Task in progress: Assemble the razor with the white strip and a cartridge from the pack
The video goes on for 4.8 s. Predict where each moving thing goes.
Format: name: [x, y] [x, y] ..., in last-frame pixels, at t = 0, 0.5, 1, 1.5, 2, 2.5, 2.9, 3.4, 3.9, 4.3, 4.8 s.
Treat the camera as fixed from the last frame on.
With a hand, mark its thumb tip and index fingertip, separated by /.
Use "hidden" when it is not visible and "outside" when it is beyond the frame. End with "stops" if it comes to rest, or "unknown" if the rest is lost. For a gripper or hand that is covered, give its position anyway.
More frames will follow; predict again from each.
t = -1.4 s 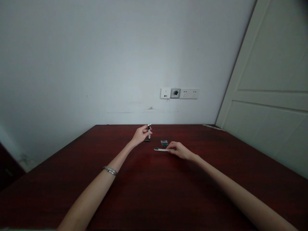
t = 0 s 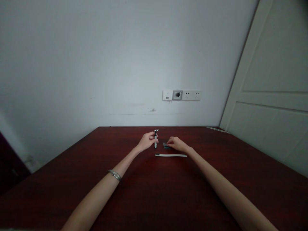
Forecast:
black and green razor cartridge: [166, 144] [165, 144] [165, 144] [165, 143] [166, 138] [162, 140] [162, 138] [161, 137] [161, 136] stops
right hand: [168, 145]/[167, 145] [167, 145]/[166, 146] [167, 146]/[166, 147] [167, 144]/[167, 146] [167, 137]/[167, 140] [162, 138]/[162, 141] [161, 137]/[160, 138] [162, 137]/[160, 137] [163, 139]/[159, 136] [164, 139]/[161, 134] [163, 135]/[161, 134]

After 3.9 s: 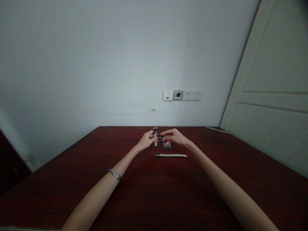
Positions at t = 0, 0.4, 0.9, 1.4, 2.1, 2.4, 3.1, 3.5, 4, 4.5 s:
silver and black razor handle: [155, 137] [155, 137] [155, 136] [156, 138] [158, 142] stops
black and green razor cartridge: [161, 136] [160, 136] [161, 134] [162, 130] [160, 131] [160, 130] [159, 131] stops
left hand: [158, 137]/[157, 136] [158, 137]/[156, 135] [158, 136]/[157, 134] [160, 139]/[157, 137] [163, 145]/[156, 142] [163, 145]/[157, 142] [163, 145]/[158, 142] [163, 146]/[160, 143] [164, 147]/[159, 149] [164, 146]/[159, 150]
right hand: [163, 139]/[159, 136] [164, 139]/[161, 134] [163, 135]/[161, 134] [164, 132]/[163, 129] [162, 132]/[160, 130] [161, 132]/[160, 129] [161, 133]/[159, 130] [161, 133]/[159, 131] stops

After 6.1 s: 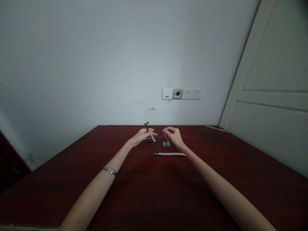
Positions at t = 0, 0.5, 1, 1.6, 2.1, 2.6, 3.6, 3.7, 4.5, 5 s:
silver and black razor handle: [151, 135] [153, 136] [157, 138] [157, 143] [156, 143] stops
black and green razor cartridge: [146, 124] [150, 125] [156, 130] [156, 137] [154, 138] [153, 138] hidden hidden hidden hidden
black and green razor cartridge: [148, 142] [148, 142] [148, 142] [148, 142] [148, 142] [149, 141] [159, 138] [159, 138] [166, 142] [166, 142]
left hand: [153, 132]/[155, 131] [156, 133]/[156, 131] [152, 131]/[153, 133] [147, 131]/[148, 133] [145, 138]/[146, 139] [148, 143]/[149, 142] [157, 140]/[159, 140] [157, 140]/[159, 140] stops
right hand: [163, 130]/[162, 132] [154, 141]/[157, 145] [157, 141]/[159, 146] [155, 147]/[158, 146] [155, 147]/[158, 147] [163, 136]/[165, 140] [161, 140]/[160, 139] [161, 139]/[160, 138] [170, 144]/[168, 143] [169, 144]/[168, 143]

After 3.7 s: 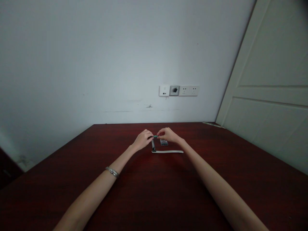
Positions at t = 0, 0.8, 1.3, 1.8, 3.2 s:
black and green razor cartridge: [155, 137] [163, 140] [163, 140] [162, 141] hidden
left hand: [154, 138]/[155, 138] [153, 138]/[153, 137] [153, 138]/[153, 138] [155, 140]/[155, 139] [143, 131]/[145, 132]
right hand: [158, 138]/[157, 137] [167, 142]/[165, 141] [166, 142]/[165, 141] [166, 142]/[165, 142] [151, 143]/[153, 140]

